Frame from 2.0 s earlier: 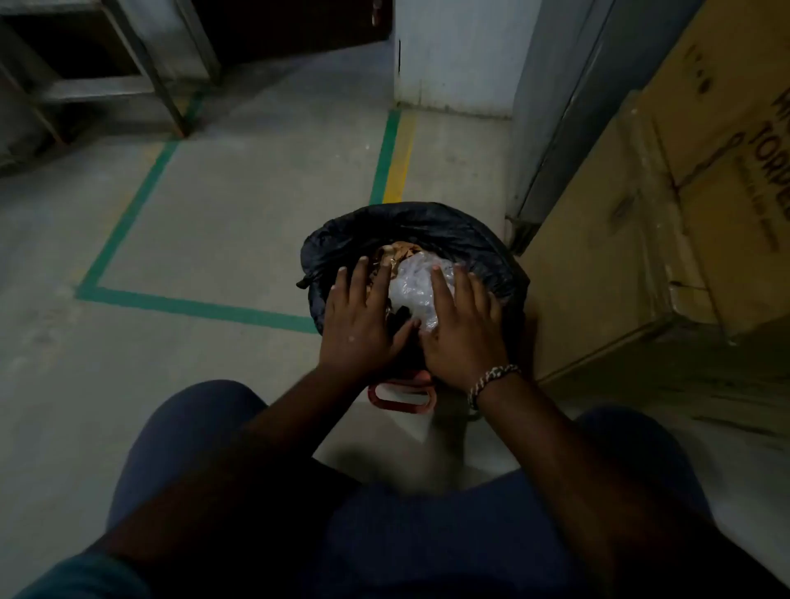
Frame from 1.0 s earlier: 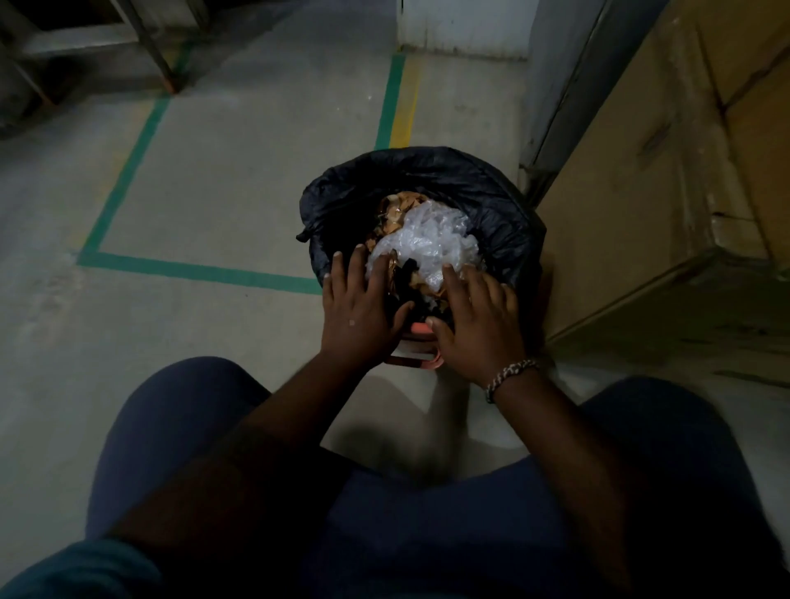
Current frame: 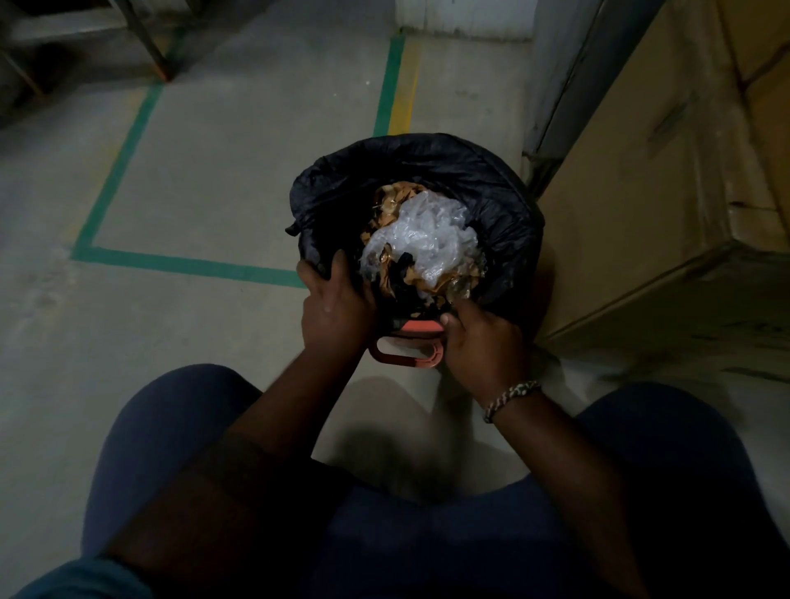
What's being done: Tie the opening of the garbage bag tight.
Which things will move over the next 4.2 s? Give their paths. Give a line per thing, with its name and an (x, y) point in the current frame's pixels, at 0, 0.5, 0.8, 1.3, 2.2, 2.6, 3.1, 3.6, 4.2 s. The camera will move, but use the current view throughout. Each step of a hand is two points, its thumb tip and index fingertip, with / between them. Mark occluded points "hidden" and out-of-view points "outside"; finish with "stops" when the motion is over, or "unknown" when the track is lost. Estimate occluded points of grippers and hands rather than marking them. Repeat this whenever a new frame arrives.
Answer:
black garbage bag: (417, 227) (417, 226) (417, 229) (416, 231) (415, 231) (415, 229) (419, 227) (431, 217) (395, 235)
left hand: (368, 284)/(346, 257) (369, 289)/(356, 260) (330, 276)/(306, 254) (312, 269)/(308, 278) (298, 259)/(305, 273) (295, 255)/(293, 256) (320, 216)/(313, 192) (313, 218)/(303, 172) (326, 214)/(336, 181)
right hand: (447, 318)/(452, 298) (436, 333)/(441, 310) (377, 337)/(378, 307) (387, 326)/(381, 325) (378, 318)/(378, 324) (371, 310)/(376, 317) (351, 281)/(351, 248) (364, 208)/(354, 208) (355, 142)/(333, 132)

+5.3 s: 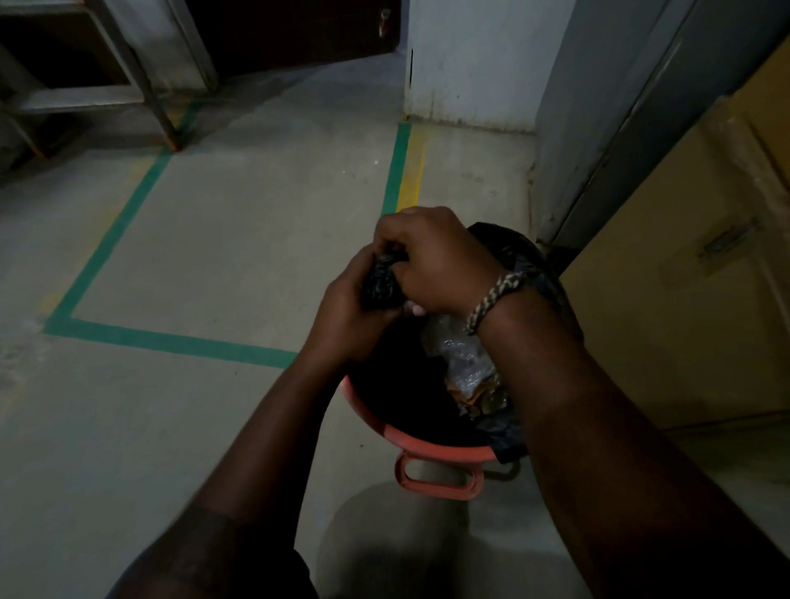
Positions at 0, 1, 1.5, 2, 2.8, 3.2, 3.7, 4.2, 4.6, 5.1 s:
black garbage bag: (438, 346) (451, 350) (463, 362) (472, 350) (481, 359) (480, 354) (482, 365) (482, 356) (490, 364) (482, 359)
left hand: (413, 302)/(399, 254) (398, 298)/(401, 274) (461, 307)/(458, 260) (460, 316)/(462, 249) (491, 319)/(495, 258) (468, 279)/(468, 267) (504, 312)/(498, 293) (467, 296)/(487, 274) (507, 301)/(510, 297) (477, 266)/(486, 270)
right hand: (404, 265)/(383, 253) (453, 306)/(450, 282) (458, 294)/(440, 276) (506, 294)/(495, 281) (503, 289)/(497, 279) (514, 298)/(514, 282) (508, 298)/(487, 278) (527, 296)/(524, 291) (513, 292)/(508, 274) (514, 330)/(513, 277)

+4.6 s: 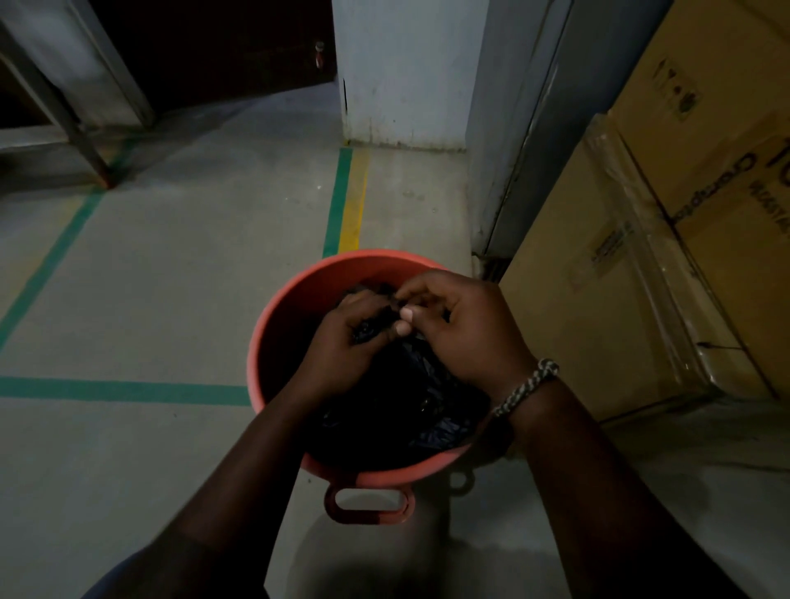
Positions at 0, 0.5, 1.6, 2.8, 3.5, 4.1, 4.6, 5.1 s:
black garbage bag: (393, 385) (387, 381) (371, 387) (372, 385) (371, 402) (383, 387) (393, 390) (383, 394)
left hand: (406, 321)/(408, 317) (376, 289)/(387, 291) (369, 294)/(384, 287) (374, 318)/(387, 310) (399, 385)/(401, 323) (405, 359)/(410, 333) (427, 366)/(427, 356) (403, 337)/(397, 350)
right hand: (410, 311)/(402, 295) (415, 348)/(410, 297) (382, 365)/(384, 339) (399, 352)/(400, 344) (404, 354)/(392, 351) (390, 373)/(379, 331) unknown

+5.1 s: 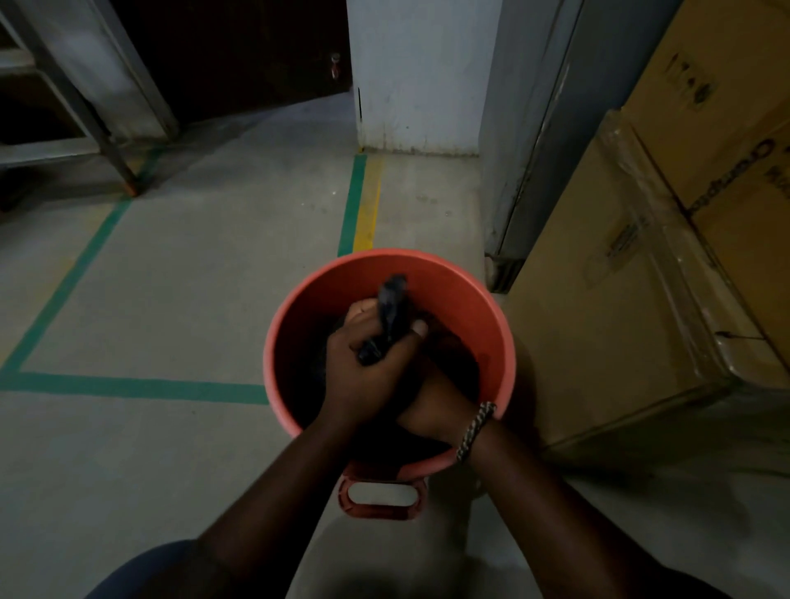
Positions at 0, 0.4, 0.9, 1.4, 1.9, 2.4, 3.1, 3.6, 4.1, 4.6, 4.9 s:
black garbage bag: (395, 385) (393, 383) (389, 378) (394, 375) (391, 386) (389, 385) (393, 372) (389, 361) (400, 368) (396, 361) (397, 359)
left hand: (415, 327)/(409, 341) (403, 375)/(383, 288) (413, 370)/(407, 341) (411, 376)/(399, 361) (404, 365)/(396, 337) (413, 373)/(388, 344) (393, 369)/(392, 369) (414, 382)/(399, 361) (406, 383)/(403, 371) (412, 372)/(401, 380) (409, 364)/(402, 371)
right hand: (390, 395)/(380, 348) (395, 356)/(398, 333) (410, 328)/(415, 345) (410, 319)/(430, 348) (404, 321)/(409, 332) (409, 323)/(413, 338) (411, 330)/(410, 317) (393, 342)/(397, 313) (462, 304)/(460, 306) (481, 320)/(492, 292) (454, 350)/(409, 301)

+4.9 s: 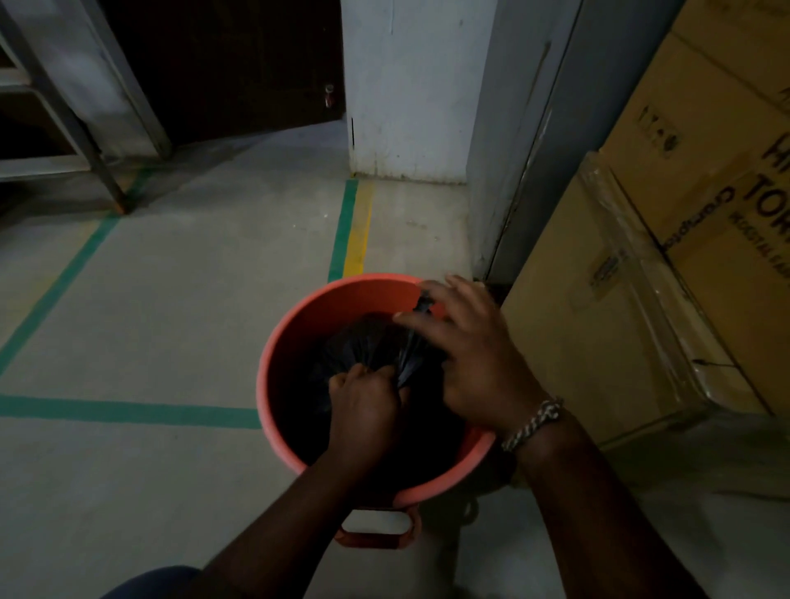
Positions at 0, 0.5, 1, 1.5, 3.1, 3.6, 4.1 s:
black garbage bag: (393, 383) (393, 394) (383, 386) (389, 396) (378, 387) (370, 391) (360, 395)
left hand: (404, 389)/(397, 395) (418, 414)/(407, 400) (400, 396)/(394, 403) (374, 394)/(368, 401) (403, 404)/(409, 396) unknown
right hand: (449, 375)/(406, 326) (466, 369)/(460, 352) (443, 359)/(442, 306) (435, 395)/(423, 379) (414, 351)/(402, 353) unknown

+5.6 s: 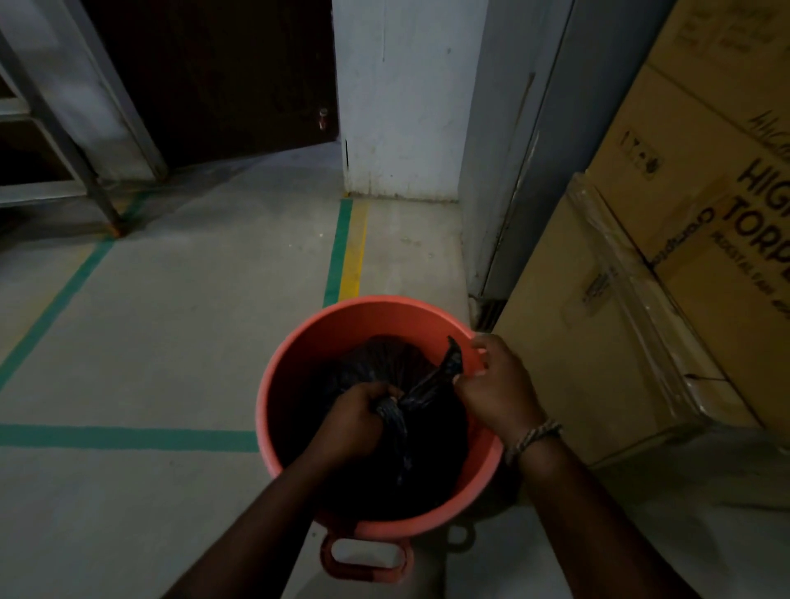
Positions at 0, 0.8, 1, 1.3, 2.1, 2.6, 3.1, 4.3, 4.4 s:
black garbage bag: (389, 420) (391, 402) (394, 403) (395, 401) (378, 408) (388, 404) (381, 400) (389, 416) (390, 416)
left hand: (371, 418)/(404, 400) (393, 409)/(393, 395) (392, 415)/(396, 404) (393, 425)/(402, 405) (414, 427)/(424, 395) (419, 436)/(421, 430) (416, 437)/(424, 434) (393, 416)/(415, 385) (396, 415)/(417, 386)
right hand: (457, 374)/(461, 352) (381, 428)/(354, 421) (391, 434)/(365, 422) (390, 444)/(362, 434) (375, 378)/(385, 347) (428, 386)/(428, 379) (427, 430)/(370, 381) (432, 405)/(412, 406) (427, 397)/(409, 395)

